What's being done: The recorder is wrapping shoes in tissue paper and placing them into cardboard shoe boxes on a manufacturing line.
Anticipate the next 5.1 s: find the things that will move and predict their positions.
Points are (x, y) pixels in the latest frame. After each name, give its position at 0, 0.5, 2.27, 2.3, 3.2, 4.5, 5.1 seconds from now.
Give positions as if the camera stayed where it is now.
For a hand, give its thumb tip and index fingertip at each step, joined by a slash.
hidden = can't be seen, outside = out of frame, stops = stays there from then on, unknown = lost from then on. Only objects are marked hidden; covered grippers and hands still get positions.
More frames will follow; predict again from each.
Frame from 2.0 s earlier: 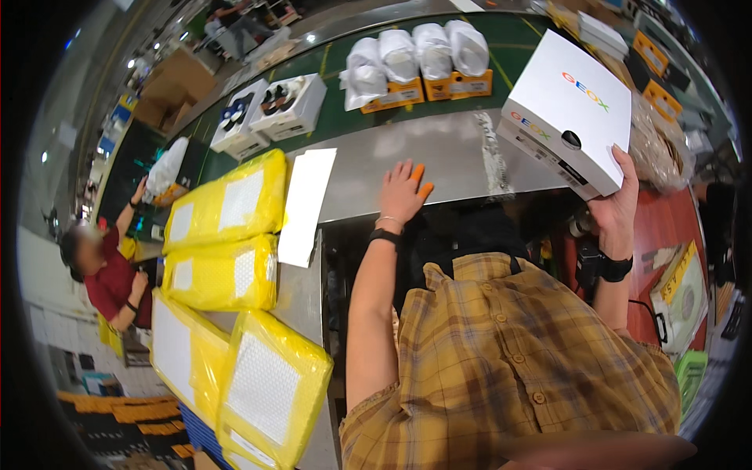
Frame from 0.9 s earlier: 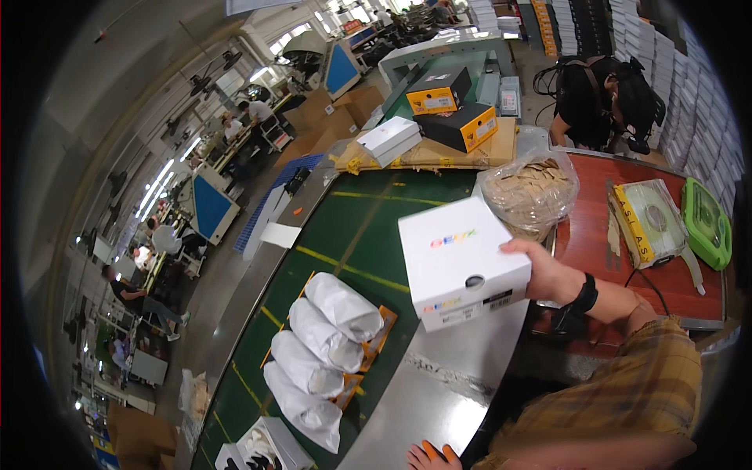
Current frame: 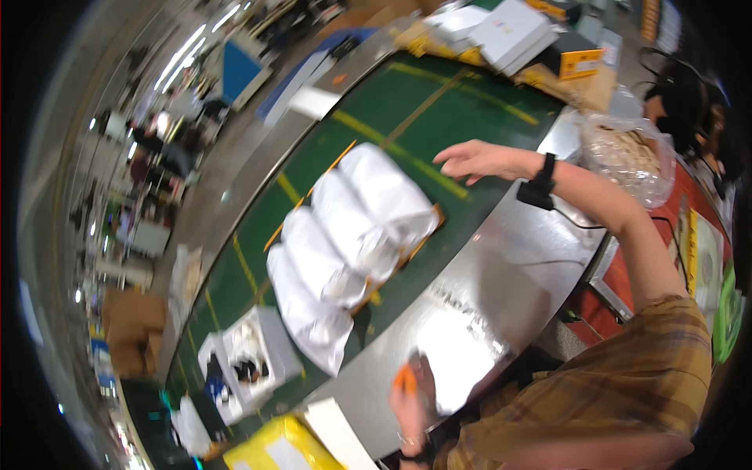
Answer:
black and orange Gola shoe box: (353, 300) (353, 300) (353, 300) (353, 300) (370, 380) (269, 225) (343, 385)
tissue-wrapped shoe: (308, 311) (308, 311) (477, 357) (484, 347) (477, 396) stops
tissue-wrapped shoe: (323, 258) (323, 258) (517, 291) (521, 280) (532, 291) stops
left hand: (411, 375)/(412, 366) (363, 341)/(369, 334) (468, 390)/(452, 359) (489, 382)/(476, 349) (314, 454)/(326, 431) (214, 310)/(199, 302) (387, 446)/(407, 441)
right hand: (445, 173)/(438, 165) (415, 202)/(417, 173) (526, 297)/(503, 281) (537, 283)/(516, 269) (454, 423)/(418, 397) (429, 185)/(409, 167) (455, 344)/(433, 302)

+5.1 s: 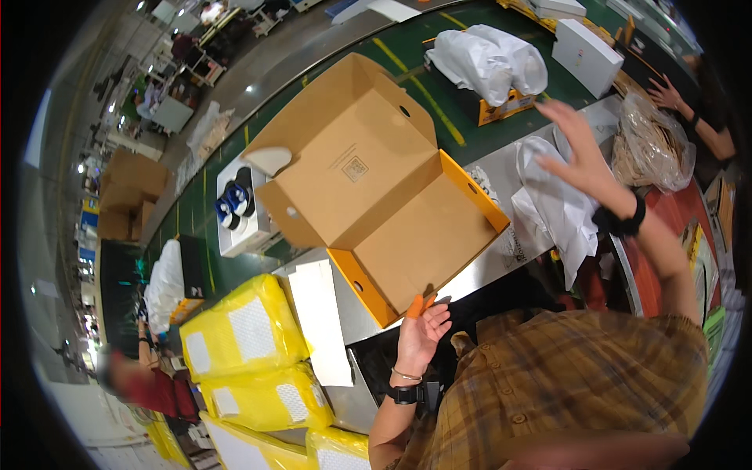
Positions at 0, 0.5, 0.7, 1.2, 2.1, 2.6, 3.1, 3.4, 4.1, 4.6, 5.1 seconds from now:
black and orange Gola shoe box: (394, 211) (390, 225) (372, 211) (382, 220) stops
tissue-wrapped shoe: (555, 206) (524, 184) (383, 245) (415, 278) (413, 296) (421, 281) (448, 270) (448, 270) (448, 270) (427, 294) (451, 284)
tissue-wrapped shoe: (582, 159) (582, 159) (582, 159) (582, 159) (582, 159) (582, 159) (580, 178) (589, 185) (570, 133) (371, 232) (418, 241)
white paper divider strip: (321, 323) (321, 323) (321, 323) (321, 323) (397, 262) (338, 325) (431, 225) (450, 234) (412, 242) (419, 268) (419, 268)
left hand: (412, 298)/(435, 298) (413, 305)/(430, 306) (410, 307)/(424, 307) (353, 347)/(316, 346) (339, 315)/(334, 300) (334, 350)/(335, 352) (409, 287)/(416, 279) (406, 289)/(412, 279) (427, 277)/(397, 224) (356, 301)/(357, 246) (398, 287)/(405, 229)
right hand: (544, 159)/(543, 107) (544, 184)/(531, 132) (444, 252)/(386, 198) (459, 291)/(416, 260) (478, 287)/(433, 274) (497, 296)/(450, 278) (595, 195)/(597, 158) (591, 197)/(603, 152) (619, 154)/(608, 132) (430, 292)/(435, 270) (540, 229)/(530, 209)

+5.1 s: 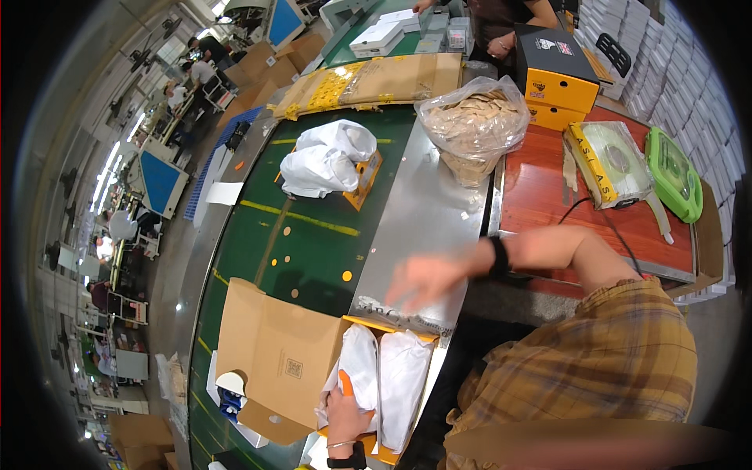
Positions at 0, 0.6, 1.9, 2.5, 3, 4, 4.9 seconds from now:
black and orange Gola shoe box: (329, 376) (329, 376) (311, 387) (387, 394) (382, 391) (354, 401) (317, 387)
left hand: (373, 411)/(340, 374) (342, 419)/(313, 414) (312, 456)/(279, 461) (390, 467)/(380, 458) (374, 431)/(345, 420) (359, 466)/(334, 464) (283, 446)/(298, 457)
right hand: (413, 307)/(395, 300) (452, 121)/(442, 108) (324, 317)/(293, 288) (405, 341)/(372, 326) (377, 371)/(354, 367) (353, 309)/(329, 310) (311, 330)/(296, 326)

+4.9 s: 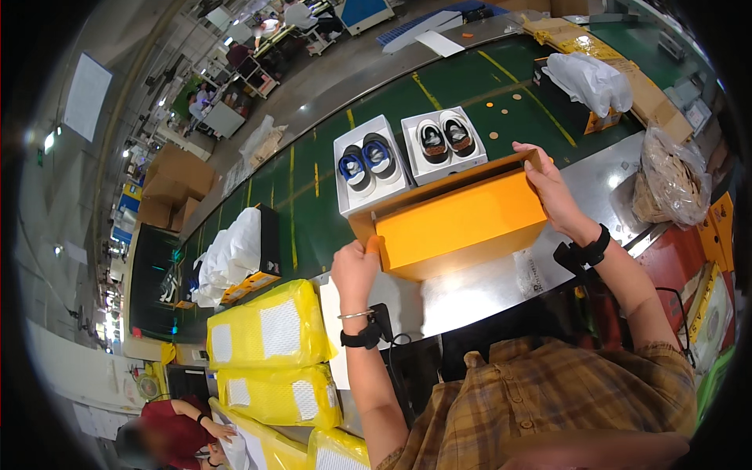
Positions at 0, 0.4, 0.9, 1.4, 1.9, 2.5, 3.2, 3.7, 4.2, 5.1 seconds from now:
black and orange Gola shoe box: (452, 217) (452, 228) (450, 239) (702, 148) hidden hidden hidden hidden hidden hidden
black and orange Gola shoe box: (582, 108) (582, 108) (582, 108) (582, 108) (582, 108) (578, 110) (572, 157) (422, 294) (383, 295) (369, 311)
tissue-wrapped shoe: (578, 85) (578, 85) (578, 85) (578, 85) (578, 85) (583, 91) (572, 154) (408, 297) (399, 288) (516, 273)
tissue-wrapped shoe: (609, 82) (609, 82) (609, 82) (609, 82) (609, 82) (602, 78) (609, 117) (459, 274) (452, 271) (566, 264)
left hand: (371, 238)/(366, 259) (349, 244)/(340, 223) (377, 272)/(366, 254) (408, 292)/(406, 284) (437, 295)/(439, 288) (479, 307)/(452, 280) (481, 296)/(458, 266) (395, 329)/(372, 306) (414, 314)/(381, 286) (338, 353)/(327, 332)
right hand: (524, 164)/(513, 152) (526, 199)/(525, 184) (477, 252)/(439, 209) unknown

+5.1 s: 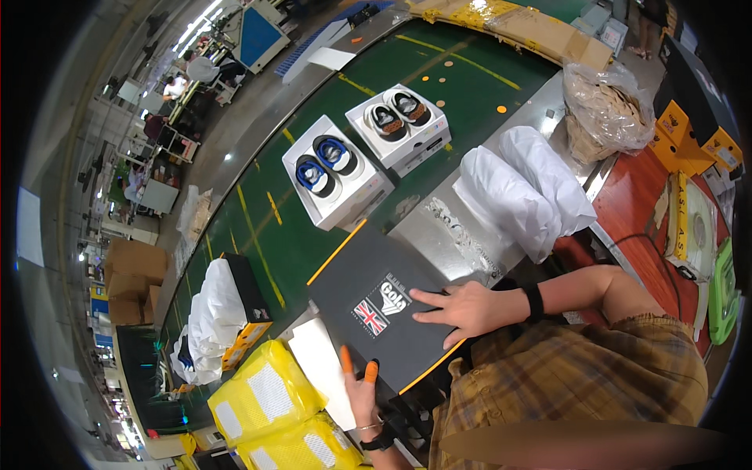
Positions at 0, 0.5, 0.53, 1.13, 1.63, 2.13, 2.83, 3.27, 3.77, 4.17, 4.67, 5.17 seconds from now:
black and orange Gola shoe box: (382, 305) (368, 333) (374, 318) (209, 276) (183, 262) (359, 255) (364, 268) (349, 260) stops
tissue-wrapped shoe: (508, 202) (508, 202) (508, 202) (508, 202) (508, 202) (508, 202) (488, 213) (411, 290) (388, 299) (422, 296) stops
white paper divider strip: (321, 370) (321, 370) (321, 370) (321, 370) (321, 370) (321, 370) (321, 370) (321, 370) (321, 370) (311, 379) (386, 289) (409, 258)
grey-brown cardboard insert: hidden hidden hidden (338, 175) (235, 3) hidden hidden hidden hidden hidden hidden hidden
left hand: (365, 364)/(344, 349) (351, 324)/(324, 293) (345, 314)/(314, 283) (214, 324)/(212, 317) (195, 325)/(189, 314) (399, 331)/(416, 328) (408, 349)/(421, 345) (421, 360)/(408, 340) (335, 405)/(317, 405) (343, 405)/(343, 411) (372, 338)/(372, 321) (382, 320)/(385, 317)
right hand: (448, 347)/(420, 313) (314, 318)/(274, 222) (321, 288)/(290, 204) (391, 125)/(368, 126) (275, 16)/(252, 32) (499, 196)/(491, 152) (505, 241)/(479, 176) (422, 264)/(384, 263) (446, 288)/(388, 290) (493, 237)/(459, 201) (580, 150)/(548, 103) (585, 159)/(579, 125)

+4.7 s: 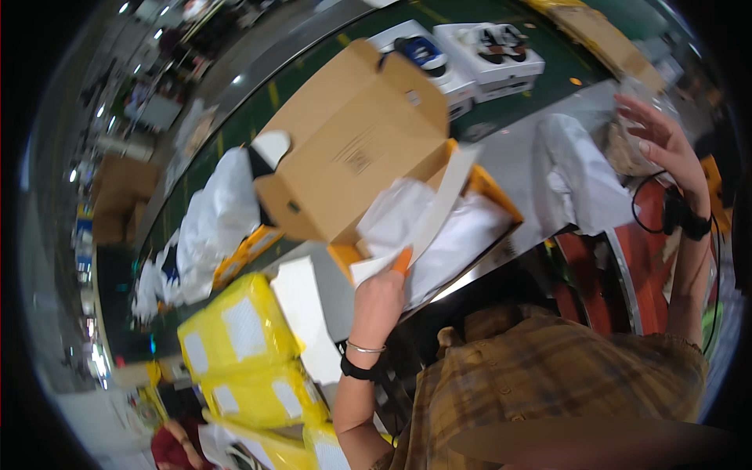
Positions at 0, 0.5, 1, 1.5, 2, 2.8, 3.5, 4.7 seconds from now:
tissue-wrapped shoe: (579, 170) (579, 170) (572, 177) (585, 149) (272, 172) (401, 225) (393, 225) (399, 222)
white paper divider strip: (429, 223) (445, 199) (441, 194) (430, 193) (420, 242) stops
left hand: (396, 275)/(400, 256) (407, 258)/(408, 255) (406, 261)/(413, 243) (403, 250)/(414, 221) (390, 276)/(272, 217) (391, 276)/(377, 227) (354, 257)/(323, 235) (362, 254)/(332, 229)
right hand: (645, 148)/(623, 98) (635, 159)/(633, 129) (572, 172)/(582, 142) (624, 140)/(594, 134) (411, 327)/(373, 172) (494, 209)/(476, 196) (646, 122)/(644, 124) (489, 152)/(464, 151)

